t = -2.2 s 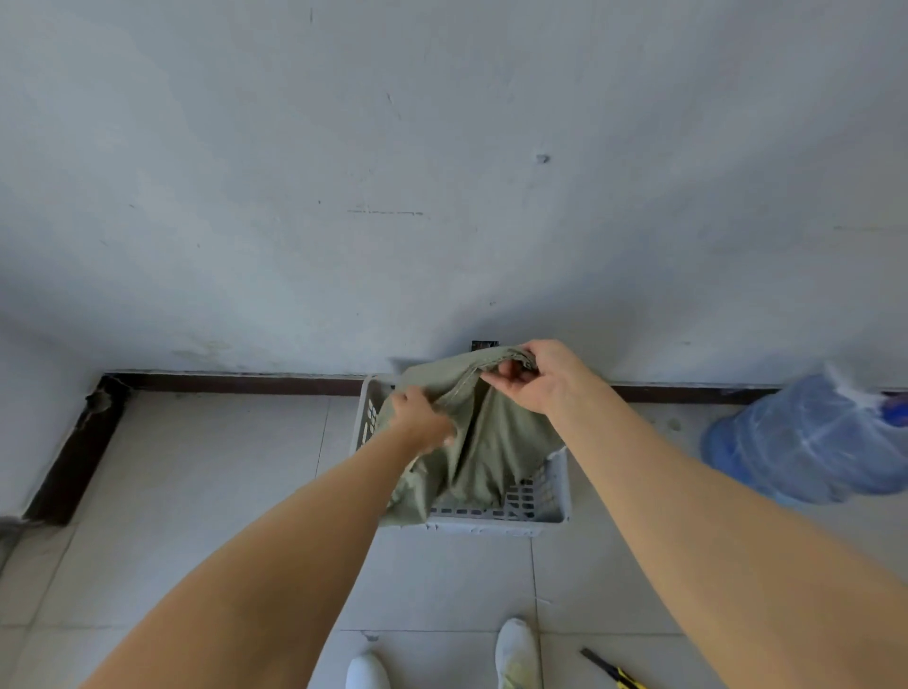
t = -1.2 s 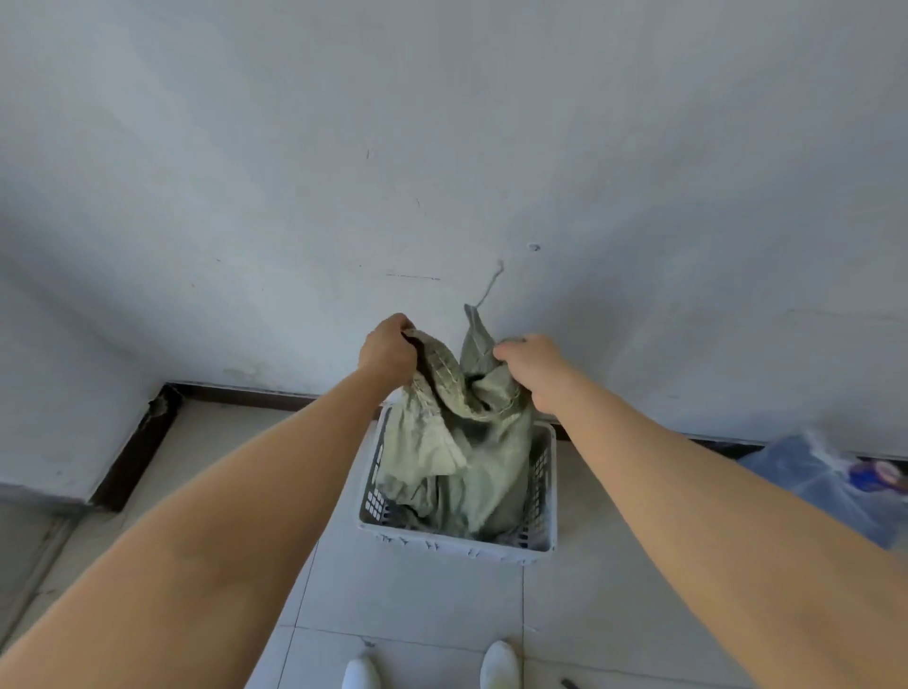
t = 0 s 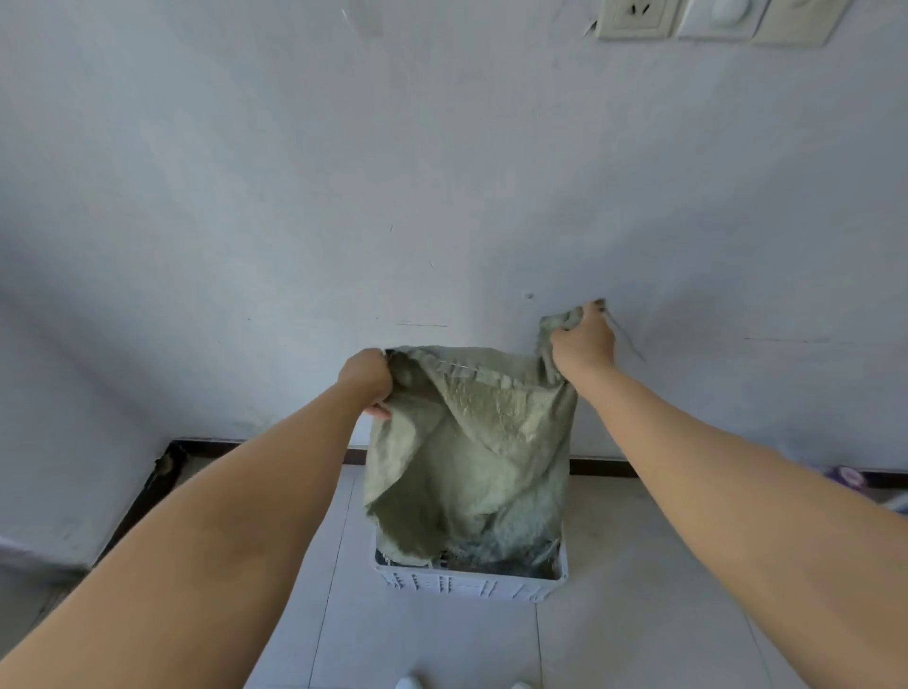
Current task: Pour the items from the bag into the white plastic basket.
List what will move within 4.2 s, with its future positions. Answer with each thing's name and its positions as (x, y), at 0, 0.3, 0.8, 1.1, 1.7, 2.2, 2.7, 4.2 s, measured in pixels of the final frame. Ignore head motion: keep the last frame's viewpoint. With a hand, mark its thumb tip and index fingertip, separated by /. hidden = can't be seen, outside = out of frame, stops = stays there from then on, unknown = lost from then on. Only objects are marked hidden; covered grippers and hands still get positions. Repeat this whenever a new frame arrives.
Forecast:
green woven sack: (471, 452) (471, 418) (460, 406) (458, 398) (471, 386) (476, 354) (482, 370) (429, 373)
left hand: (381, 375)/(383, 383) (435, 309)/(440, 299) (444, 278)/(453, 274) (460, 245)/(464, 233) (483, 240)/(493, 199) (456, 175)/(495, 143) (499, 266)/(507, 200) (457, 282)/(401, 276)
right hand: (570, 332)/(568, 322) (541, 290)/(542, 288) (524, 279)/(519, 272) (516, 261)/(512, 261) (496, 195)/(491, 205) (489, 236)/(457, 206) (488, 195)/(479, 213) (464, 253)/(462, 268)

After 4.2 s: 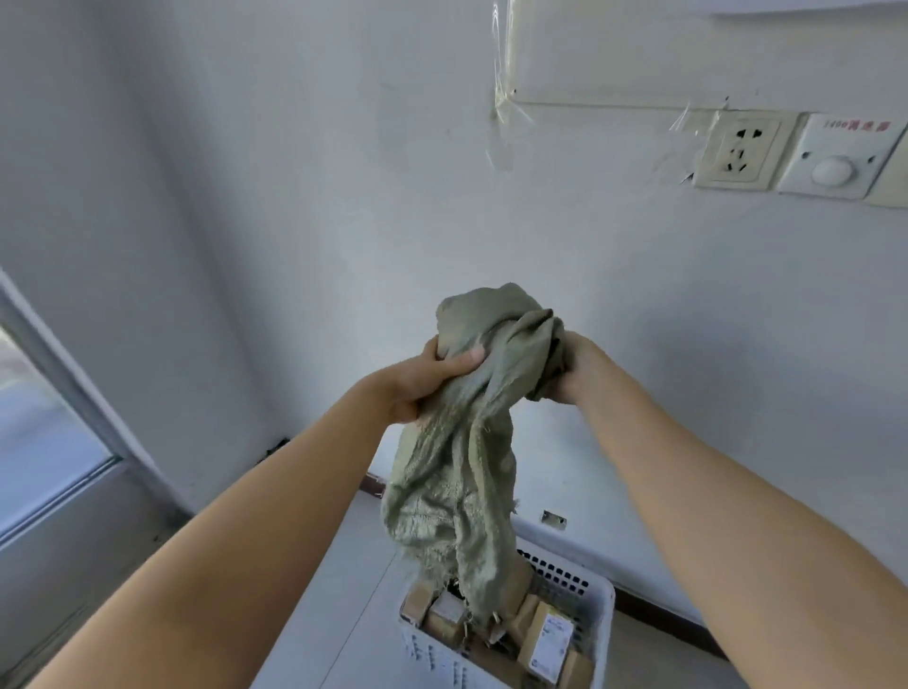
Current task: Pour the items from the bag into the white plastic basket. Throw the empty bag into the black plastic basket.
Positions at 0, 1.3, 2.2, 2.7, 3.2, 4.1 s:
green woven sack: (465, 426) (318, 467) (131, 518) outside hidden hidden
left hand: (497, 356)/(469, 345) (312, 427)/(294, 381) (121, 472)/(30, 464) outside unknown
right hand: (522, 338)/(516, 349) (320, 370)/(337, 404) (81, 425)/(120, 446) outside unknown

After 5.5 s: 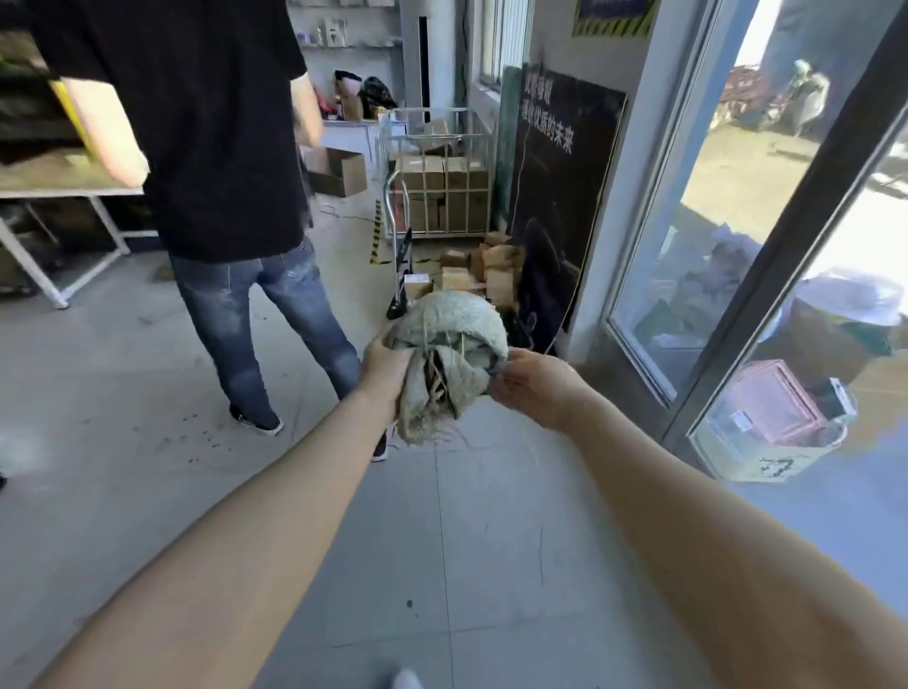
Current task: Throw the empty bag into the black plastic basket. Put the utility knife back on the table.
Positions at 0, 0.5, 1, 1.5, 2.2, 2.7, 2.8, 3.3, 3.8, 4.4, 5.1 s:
green woven sack: (447, 358) (447, 251) (441, 192) (443, 129) (486, 104) (495, 164) (492, 180) (470, 280) (451, 346) (446, 313) (446, 313)
left hand: (415, 337)/(414, 325) (462, 253)/(435, 232) (441, 189)/(427, 180) (444, 134)/(434, 119) (488, 114)/(486, 98) (496, 173)/(511, 167) (493, 188)/(508, 183) (468, 282)/(487, 280) (453, 339)/(467, 349) (464, 284)/(471, 293) (449, 186)/(447, 197)
right hand: (506, 370)/(485, 363) (456, 242)/(464, 249) (438, 165)/(452, 180) (448, 118)/(463, 121) (495, 101)/(507, 99) (509, 168)/(521, 175) (505, 183)/(517, 191) (479, 284)/(486, 293) (454, 350)/(460, 359) (467, 296)/(463, 299) (432, 208)/(436, 215)

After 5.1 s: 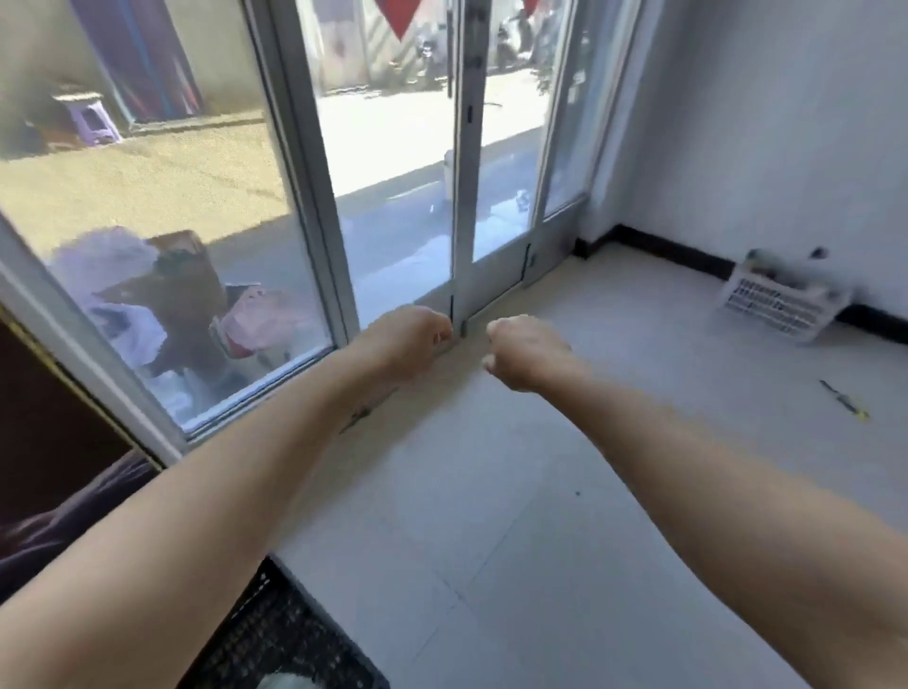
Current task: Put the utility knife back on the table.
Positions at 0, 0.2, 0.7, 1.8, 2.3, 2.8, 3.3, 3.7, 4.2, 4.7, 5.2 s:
yellow and black utility knife: (847, 402) (847, 402) (847, 402) (847, 402) (847, 402) (847, 402) (847, 402) (849, 400) (856, 387) outside outside
left hand: (419, 340)/(446, 338) (637, 299)/(662, 295) outside outside outside outside (877, 337)/(878, 340) (854, 349)/(857, 353) (859, 348)/(862, 353) outside outside
right hand: (484, 352)/(493, 343) (692, 332)/(689, 323) outside outside outside outside (878, 369)/(877, 371) (852, 396)/(856, 398) (854, 386)/(862, 385) outside outside

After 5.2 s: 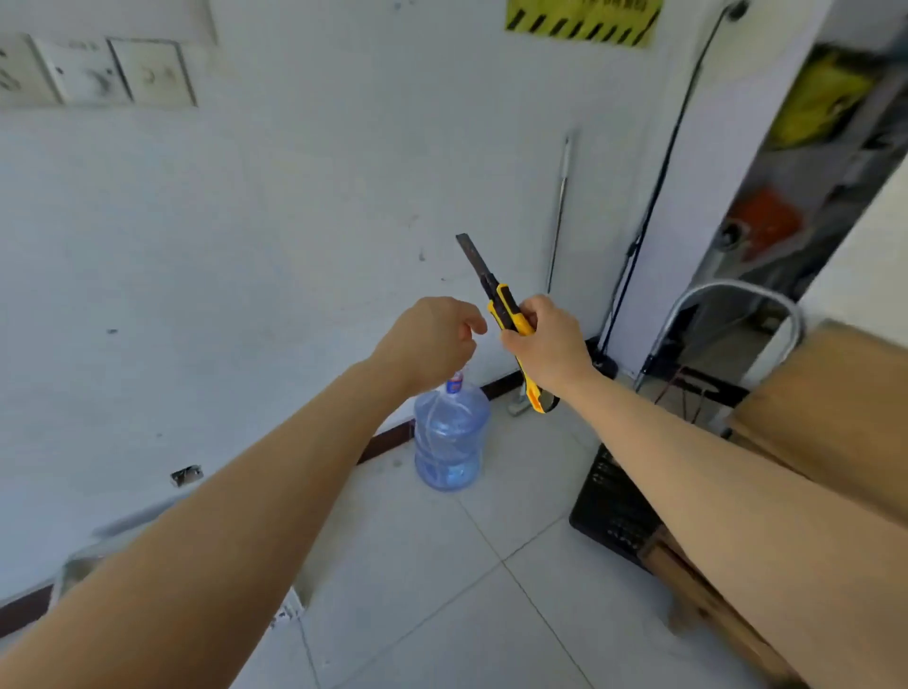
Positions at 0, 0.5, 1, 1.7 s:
yellow and black utility knife: (511, 324) outside outside outside
left hand: (464, 333)/(484, 327) outside outside outside
right hand: (507, 331)/(515, 320) outside outside outside

